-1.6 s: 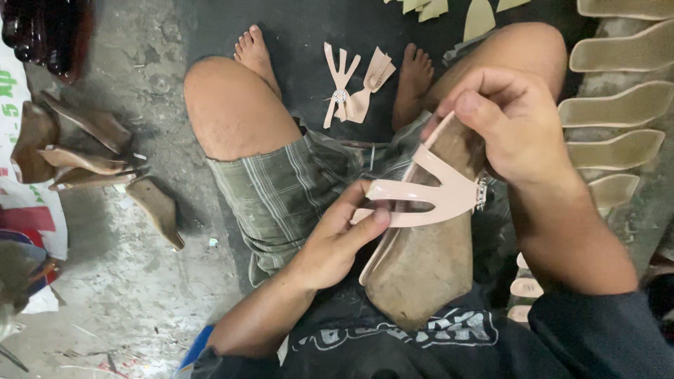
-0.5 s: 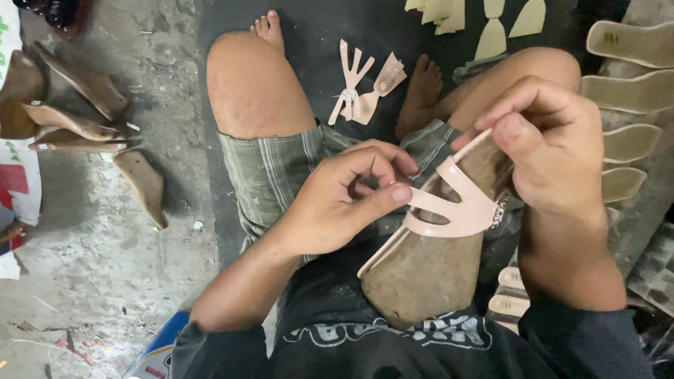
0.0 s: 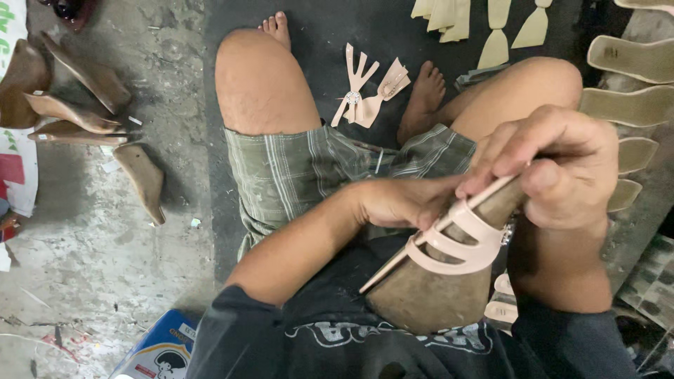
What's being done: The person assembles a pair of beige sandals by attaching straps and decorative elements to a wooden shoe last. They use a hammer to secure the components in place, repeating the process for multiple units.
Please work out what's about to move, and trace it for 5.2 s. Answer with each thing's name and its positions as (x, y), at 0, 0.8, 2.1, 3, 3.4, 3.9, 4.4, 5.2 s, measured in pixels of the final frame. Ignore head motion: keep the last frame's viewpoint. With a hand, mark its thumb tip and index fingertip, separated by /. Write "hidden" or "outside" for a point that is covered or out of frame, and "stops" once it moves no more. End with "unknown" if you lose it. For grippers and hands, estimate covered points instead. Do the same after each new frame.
pink multi-strap sandal with round rhinestone buckle: (455, 232) (367, 198) (415, 92) (399, 98) (402, 99) (401, 102) (406, 114) (408, 108)
wooden shoe last: (442, 268) (357, 222) hidden hidden hidden hidden hidden hidden
hammer with wooden handle: hidden hidden (497, 179) (484, 217) (462, 188) (526, 239) (541, 188) (475, 147)
left hand: (431, 219)/(496, 180) (342, 197)/(374, 151) (348, 123)/(305, 72) (343, 85)/(322, 66) (343, 80)/(323, 64) (339, 83)/(321, 70) (341, 106)/(318, 90) (350, 103)/(328, 83)
right hand: (535, 171)/(505, 167) (417, 202)/(414, 182) (494, 209)/(485, 185) (446, 214)/(446, 193) (454, 216)/(447, 198) (489, 226)/(482, 204) (510, 205)/(506, 198) (466, 174)/(452, 158)

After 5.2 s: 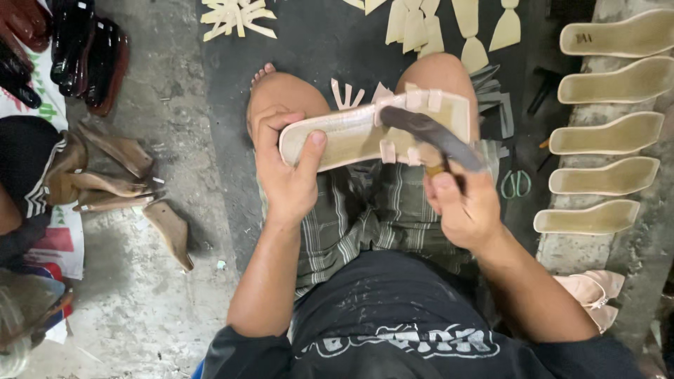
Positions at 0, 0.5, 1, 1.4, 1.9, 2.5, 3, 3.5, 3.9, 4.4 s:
pink multi-strap sandal with round rhinestone buckle: (374, 131) (376, 130) (361, 137) (345, 149) (293, 173) (371, 136) (370, 130) (379, 129) (380, 132) (382, 126)
hammer with wooden handle: (432, 156) (511, 143) (435, 226) (437, 225) (437, 225) (437, 225) (437, 225) (437, 225) (437, 225) (423, 227)
flat grey strip: hidden hidden hidden (493, 165) (492, 163) (499, 121) (396, 138) (389, 137) (384, 130) (367, 125)
left hand: (320, 136)/(299, 123) (320, 132)/(300, 118) (299, 158)/(273, 125) (316, 149)/(262, 129) (240, 167)/(200, 138) (318, 147)/(278, 116) (340, 145)/(305, 122) (335, 138)/(306, 120) (348, 139)/(291, 104) (403, 176)/(427, 81)
right hand: (437, 180)/(423, 168) (510, 173)/(528, 135) (448, 256)/(444, 236) (490, 161)/(484, 167) (477, 157)/(479, 168) (532, 128)/(533, 127) (415, 131)/(411, 123) (383, 202)/(390, 132) (445, 169)/(490, 104) (439, 256)/(444, 222)

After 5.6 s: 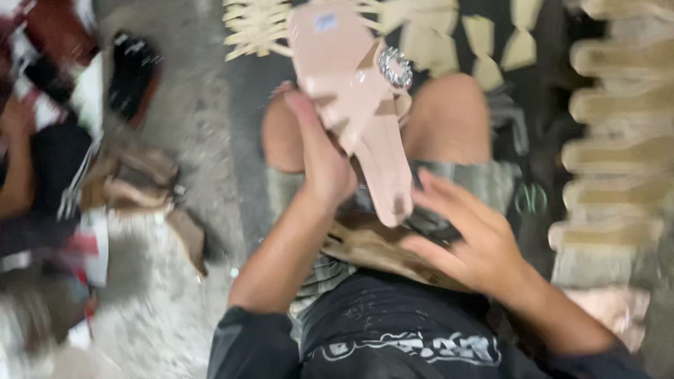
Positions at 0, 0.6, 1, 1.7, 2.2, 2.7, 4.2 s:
pink multi-strap sandal with round rhinestone buckle: (353, 105) (608, 281) (607, 275) hidden hidden hidden (624, 269)
wooden shoe last: (392, 253) (392, 253) (392, 253) (356, 184) (237, 239) (241, 248) (241, 248)
wooden shoe last: (187, 239) (187, 239) (187, 239) (187, 239) (187, 239) (190, 234) (388, 179)
left hand: (290, 104)/(349, 74) (330, 115)/(328, 97) (329, 126)/(328, 108) (336, 231)/(312, 177) (224, 227)/(231, 246) (203, 256)/(205, 265) (345, 180)/(328, 144)
right hand: (410, 244)/(419, 194) (572, 263)/(614, 277) (571, 253)/(617, 277) (528, 159)/(530, 146) (499, 174)/(503, 172) (469, 201)/(464, 197) (590, 207)/(625, 180)

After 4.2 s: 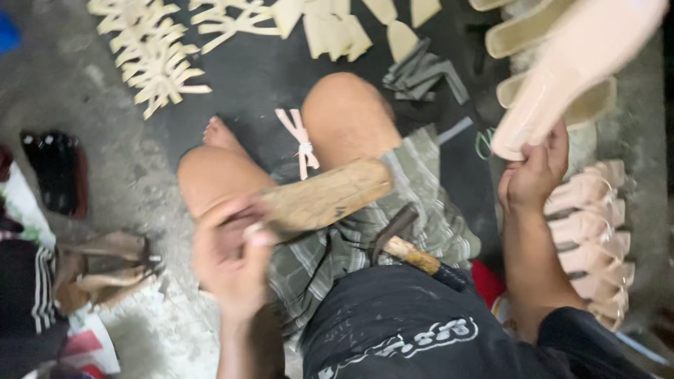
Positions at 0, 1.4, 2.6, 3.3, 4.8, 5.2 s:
wooden shoe last: (316, 200) (364, 230) (303, 189) (291, 171) (333, 210) (360, 243)
pink-edged insole: (574, 63) (337, 216) (285, 161) (277, 150) (317, 180) (343, 222)
wide pink bow-shaped strap with horseshoe ornament: hidden hidden hidden (315, 15) outside (374, 236)
left hand: (264, 226)/(236, 195) (294, 197)/(367, 185) (281, 150)/(268, 134) (273, 140)/(258, 131) (316, 163)/(298, 128) (314, 182)/(328, 159)
right hand: (527, 143)/(549, 106) (364, 143)/(353, 117) (302, 12)/(305, 12) (291, 34)/(269, 17) (403, 11)/outside (438, 188)/(425, 168)

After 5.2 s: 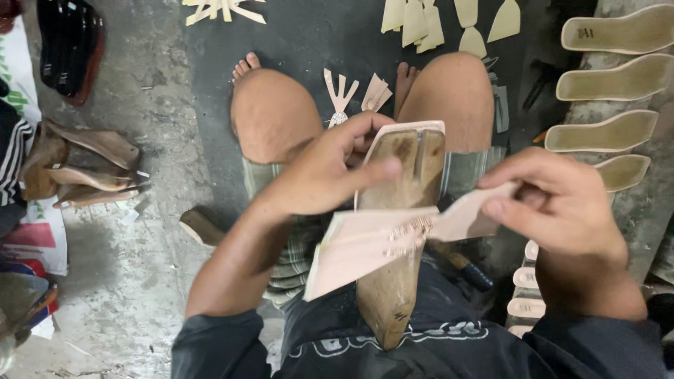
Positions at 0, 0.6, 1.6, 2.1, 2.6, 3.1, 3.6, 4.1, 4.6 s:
wooden shoe last: (395, 232) (392, 263) (384, 274) (432, 276) (440, 282) (432, 289) (444, 262) (441, 262) (334, 232)
pink-edged insole: (398, 205) (391, 231) (381, 246) (430, 233) (435, 228) (426, 235) (427, 220) (425, 209) (357, 211)
wide pink bow-shaped strap with horseshoe ornament: (416, 230) (397, 233) (376, 272) (437, 268) (437, 262) (436, 266) (452, 212) (452, 222) (341, 202)
left hand: (390, 156)/(401, 139) (389, 251)/(391, 161) (372, 295)/(371, 198) (434, 289)/(408, 177) (398, 229)/(399, 227) (394, 232)/(455, 201) (398, 212)/(412, 227) (396, 236)/(430, 189) (316, 183)/(337, 152)
right hand: (501, 205)/(496, 182) (448, 206)/(448, 190) (425, 219)/(420, 208) (485, 259)/(446, 199) (486, 259)/(463, 203) (480, 256)/(452, 215) (496, 189)/(455, 170) (492, 193)/(460, 163) (390, 208)/(382, 213)

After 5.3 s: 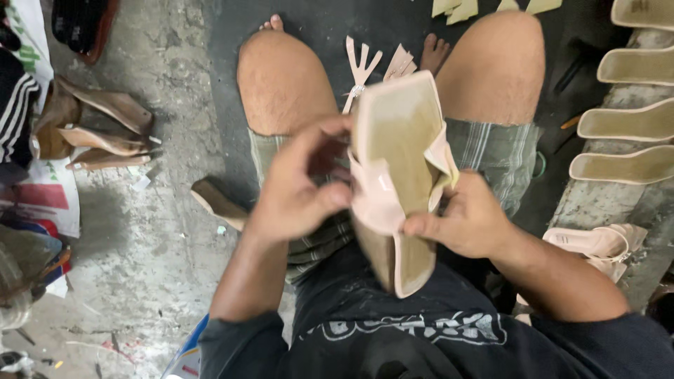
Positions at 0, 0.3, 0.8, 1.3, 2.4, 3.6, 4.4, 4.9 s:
wooden shoe last: (373, 237) (374, 228) (382, 233) (362, 79) hidden hidden hidden hidden
hammer with wooden handle: hidden hidden hidden (447, 220) (554, 247) (562, 108) (513, 189) (478, 206)
pink-edged insole: (403, 181) (403, 187) (418, 190) (390, 109) (397, 96) (401, 92) (403, 88) (387, 93)
wide pink bow-shaped strap with horseshoe ornament: (381, 192) (403, 180) (418, 184) (433, 108) (441, 101) (445, 97) (446, 93) (431, 102)
left hand: (362, 183)/(356, 123) (368, 161)/(380, 121) (403, 169)/(396, 122) (309, 92)/(279, 74) (335, 68)/(307, 48) (338, 71)/(313, 51) (340, 57)/(315, 37) (319, 76)/(293, 49)
right hand: (403, 233)/(394, 186) (462, 190)/(438, 138) (438, 177)/(448, 144) (439, 201)/(446, 170) (523, 230)/(533, 210) (548, 144)/(557, 101) (491, 184)/(496, 147) (482, 224)/(480, 199)

